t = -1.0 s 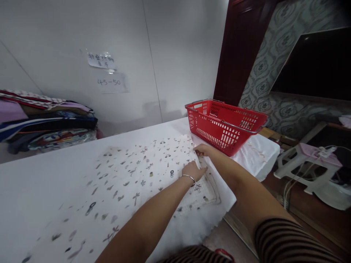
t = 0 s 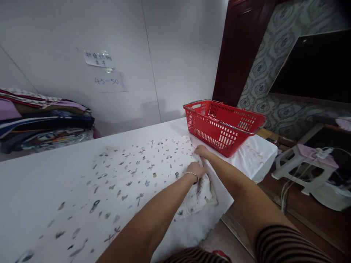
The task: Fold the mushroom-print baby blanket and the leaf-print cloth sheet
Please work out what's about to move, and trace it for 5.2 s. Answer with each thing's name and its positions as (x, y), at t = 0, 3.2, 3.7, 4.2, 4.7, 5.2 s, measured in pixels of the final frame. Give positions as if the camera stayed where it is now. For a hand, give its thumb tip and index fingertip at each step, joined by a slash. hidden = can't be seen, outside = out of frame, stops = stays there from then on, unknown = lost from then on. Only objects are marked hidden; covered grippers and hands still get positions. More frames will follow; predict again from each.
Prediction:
white leaf-print cloth sheet: (137, 181) (95, 190) (106, 197) (104, 198) (101, 195) (104, 195)
left hand: (204, 167)/(199, 169) outside unknown
right hand: (194, 154)/(194, 153) (178, 165)/(178, 163) (184, 179)/(183, 177) (191, 174)/(189, 173) (195, 178)/(193, 180) (192, 175)/(193, 181)

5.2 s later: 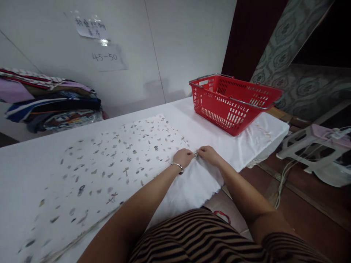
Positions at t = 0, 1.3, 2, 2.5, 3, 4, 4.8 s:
left hand: (193, 154)/(194, 157) (193, 157)/(194, 158) (188, 148)/(188, 149) (192, 153)/(193, 153) (188, 149)/(189, 148) (191, 155)/(193, 154) (192, 153)/(192, 156)
right hand: (198, 151)/(198, 156) (198, 153)/(200, 155) (198, 155)/(199, 157) (195, 152)/(198, 153) (198, 152)/(199, 153) (194, 149)/(195, 147) (196, 154)/(195, 145)

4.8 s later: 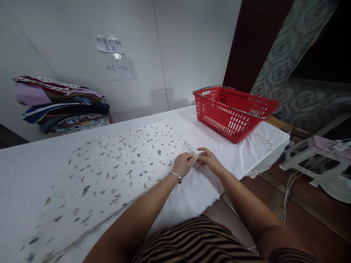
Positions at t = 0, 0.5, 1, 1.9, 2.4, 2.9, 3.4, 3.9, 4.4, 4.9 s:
white leaf-print cloth sheet: (125, 167) (124, 167) (125, 170) (129, 170) (126, 173) stops
left hand: (195, 158)/(195, 161) (195, 161)/(196, 163) (183, 172)/(188, 169) (117, 210)/(126, 200) (137, 198)/(140, 194) (134, 195)/(137, 191) (140, 195)/(145, 194) (153, 186)/(155, 188) (152, 195)/(156, 194) (154, 195)/(158, 195)
right hand: (198, 159)/(197, 150) (197, 156)/(196, 151) (199, 159)/(197, 154) (199, 162)/(197, 160) (177, 178)/(174, 175) (170, 174)/(169, 175) (170, 175)/(169, 175) (169, 175)/(168, 174) (173, 185)/(168, 182) (181, 175)/(174, 174)

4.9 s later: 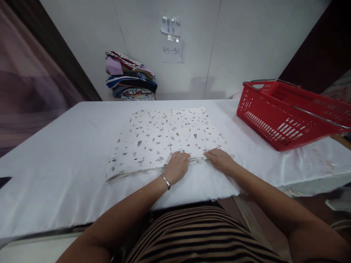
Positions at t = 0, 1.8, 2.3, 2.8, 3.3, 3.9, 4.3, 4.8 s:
right hand: (210, 158)/(204, 155) (168, 130)/(170, 123) (164, 124)/(166, 119) (174, 116)/(178, 113) (178, 118)/(182, 114) (196, 131)/(199, 125) (205, 134)/(205, 129) (216, 155)/(212, 153)

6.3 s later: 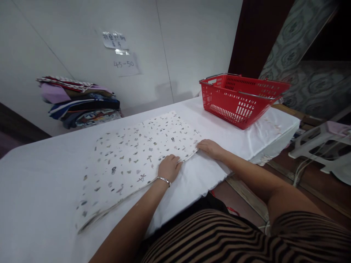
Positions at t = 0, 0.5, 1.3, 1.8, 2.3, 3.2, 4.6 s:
left hand: (181, 163)/(179, 162) (181, 161)/(182, 163) (180, 158)/(180, 158) (172, 144)/(173, 145) (179, 159)/(180, 162) (181, 161)/(182, 160) (195, 160)/(196, 159)
right hand: (200, 148)/(196, 149) (200, 150)/(197, 151) (202, 147)/(198, 147) (198, 129)/(195, 130) (203, 145)/(199, 145) (208, 144)/(203, 144) (211, 146)/(204, 148)

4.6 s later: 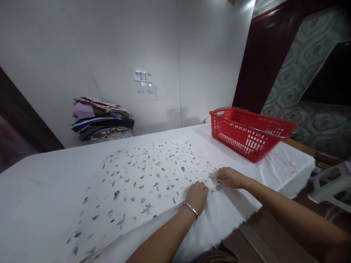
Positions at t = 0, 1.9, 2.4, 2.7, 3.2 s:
right hand: (223, 178)/(215, 179) (157, 150)/(157, 146) (147, 153)/(147, 148) (161, 149)/(161, 143) (181, 151)/(182, 146)

